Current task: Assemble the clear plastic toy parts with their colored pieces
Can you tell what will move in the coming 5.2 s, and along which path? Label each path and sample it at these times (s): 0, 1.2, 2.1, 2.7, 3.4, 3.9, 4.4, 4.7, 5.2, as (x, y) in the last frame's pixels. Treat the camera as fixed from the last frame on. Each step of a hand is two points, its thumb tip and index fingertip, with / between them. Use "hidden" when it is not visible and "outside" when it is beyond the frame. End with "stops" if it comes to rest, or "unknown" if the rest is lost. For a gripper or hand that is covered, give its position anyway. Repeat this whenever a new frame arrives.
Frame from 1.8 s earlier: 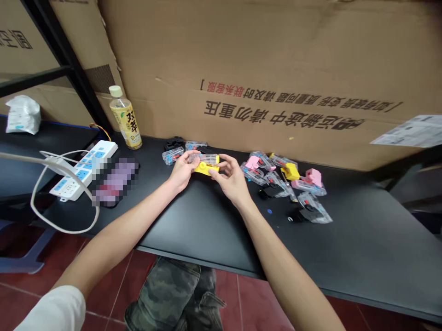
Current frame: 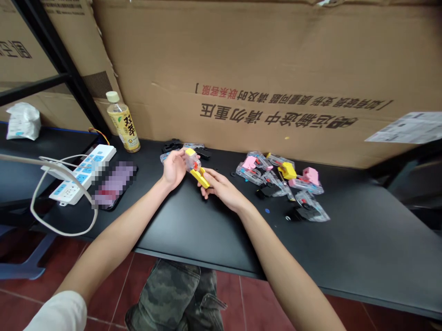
clear toy gun with yellow grip: (195, 168) (194, 178) (194, 178) (199, 178) (200, 177) (201, 178) (204, 170) (208, 171) (208, 171)
clear toy gun with pink grip: (249, 168) hidden (226, 164) stops
small yellow round cap: hidden hidden (248, 190) (247, 191) (244, 175) (227, 172) (218, 172) (215, 172) hidden
clear toy gun with black grip: (272, 186) (272, 186) (256, 185) (254, 175) (258, 176) stops
clear toy gun with black grip: (260, 160) hidden (251, 162) (242, 159) stops
left hand: (180, 147)/(190, 151) (160, 156)/(162, 144) (167, 156)/(167, 147) (203, 178)/(197, 167) (202, 182)/(198, 169) (203, 181)/(197, 172) (207, 169)/(198, 165) (212, 171)/(207, 163) (214, 174)/(209, 165)

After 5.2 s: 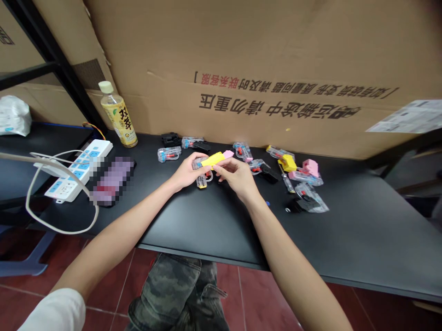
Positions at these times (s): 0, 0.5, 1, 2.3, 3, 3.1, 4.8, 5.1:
clear toy gun with yellow grip: (208, 165) (207, 166) (207, 166) (205, 169) (202, 167) (213, 166) hidden (270, 154)
clear toy gun body with blue and red insides: (168, 154) (168, 154) (168, 154) (168, 154) (168, 154) (168, 154) (193, 161) (199, 164)
left hand: (214, 168)/(209, 158) (210, 169)/(205, 160) (210, 170)/(204, 161) (208, 158)/(205, 160) (198, 148)/(200, 154) (203, 155)/(206, 157) (188, 161)/(189, 150) (184, 158)/(187, 148)
right hand: (211, 166)/(215, 167) (211, 169)/(224, 170) (208, 170)/(226, 172) (214, 164)/(213, 161) (204, 169)/(205, 165) (217, 158)/(216, 162) unknown

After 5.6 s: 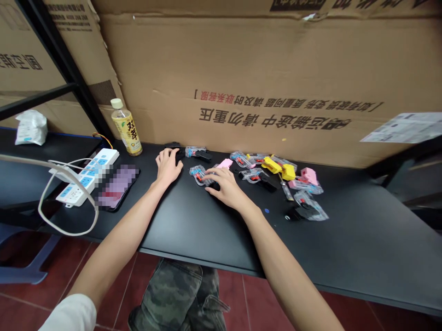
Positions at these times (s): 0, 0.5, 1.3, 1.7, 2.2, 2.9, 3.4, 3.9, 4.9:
clear toy gun body with blue and red insides: (200, 175) (202, 177) (218, 174) (222, 176) (219, 178) (218, 170) (217, 170) (216, 169) (202, 156)
black toy grip piece: (173, 152) (182, 156) (193, 167) (203, 175) (206, 180) (205, 176) (204, 176) (203, 176) (199, 165)
left hand: (179, 162)/(179, 151) (185, 160)/(184, 151) (201, 170)/(201, 162) (209, 179)/(209, 171) (217, 184)/(210, 182) (214, 176)/(206, 178) (212, 176)/(203, 177) (213, 176)/(202, 175) (199, 164)/(191, 152)
right hand: (206, 186)/(200, 180) (204, 186)/(203, 183) (223, 163)/(225, 161) (230, 159)/(228, 159) (224, 164)/(221, 160) (214, 171)/(214, 160) (212, 170)/(213, 158) (212, 170)/(212, 157) (221, 192)/(215, 186)

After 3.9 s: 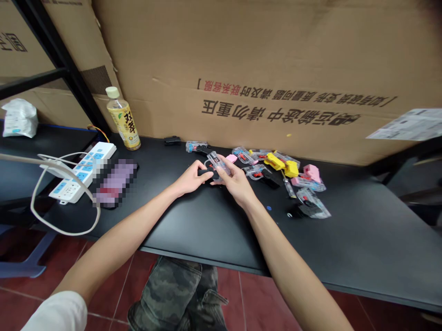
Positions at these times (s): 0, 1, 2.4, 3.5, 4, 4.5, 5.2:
clear toy gun body with blue and red insides: (218, 165) (203, 152) (211, 161) (211, 160) (212, 161) stops
black toy grip piece: (206, 173) (201, 161) (207, 171) stops
left hand: (216, 172)/(204, 172) (201, 160)/(192, 147) (213, 179)/(203, 152) (213, 171)/(201, 148) (213, 173)/(201, 147) (214, 173)/(203, 149) (214, 174)/(207, 153)
right hand: (214, 166)/(214, 152) (223, 188)/(217, 183) (221, 169)/(222, 166) (234, 163)/(237, 159) (230, 174)/(233, 175) unknown

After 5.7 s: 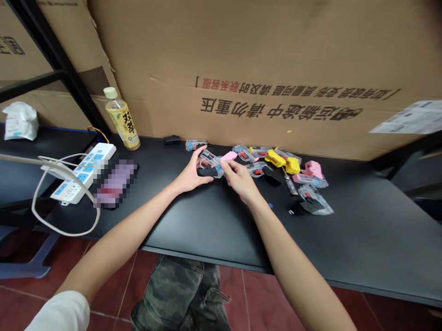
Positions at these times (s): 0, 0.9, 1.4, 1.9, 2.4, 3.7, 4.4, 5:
left hand: (213, 180)/(208, 146) (212, 178)/(207, 156) (213, 181)/(209, 161) (213, 174)/(201, 159) (211, 168)/(202, 158) (214, 172)/(211, 161) stops
right hand: (220, 161)/(216, 166) (221, 160)/(218, 165) (220, 162)/(217, 165) (227, 166)/(222, 156) (217, 168)/(219, 161) (213, 169)/(214, 167) (212, 168)/(213, 168) (213, 169)/(220, 160)

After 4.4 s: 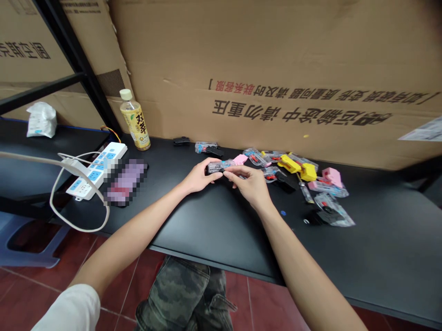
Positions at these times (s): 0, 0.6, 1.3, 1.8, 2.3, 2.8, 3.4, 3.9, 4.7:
right hand: (223, 171)/(224, 171) (224, 172)/(231, 163) (220, 174)/(228, 167) stops

